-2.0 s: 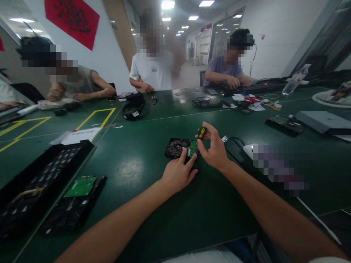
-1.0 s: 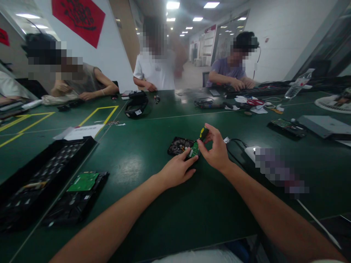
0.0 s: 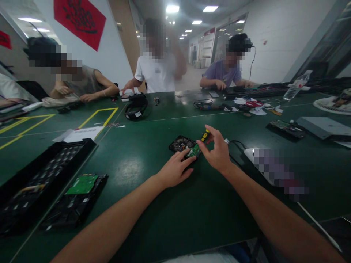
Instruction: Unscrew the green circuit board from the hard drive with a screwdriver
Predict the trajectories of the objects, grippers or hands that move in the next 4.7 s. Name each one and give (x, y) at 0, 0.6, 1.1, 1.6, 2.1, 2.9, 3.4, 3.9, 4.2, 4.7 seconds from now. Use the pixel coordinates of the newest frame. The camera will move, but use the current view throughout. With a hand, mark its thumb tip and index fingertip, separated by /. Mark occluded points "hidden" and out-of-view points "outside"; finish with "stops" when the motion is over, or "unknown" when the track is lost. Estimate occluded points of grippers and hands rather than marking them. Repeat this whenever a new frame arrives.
left hand: (192, 169)/(196, 157) (192, 168)/(195, 157) (189, 162)/(192, 155) stops

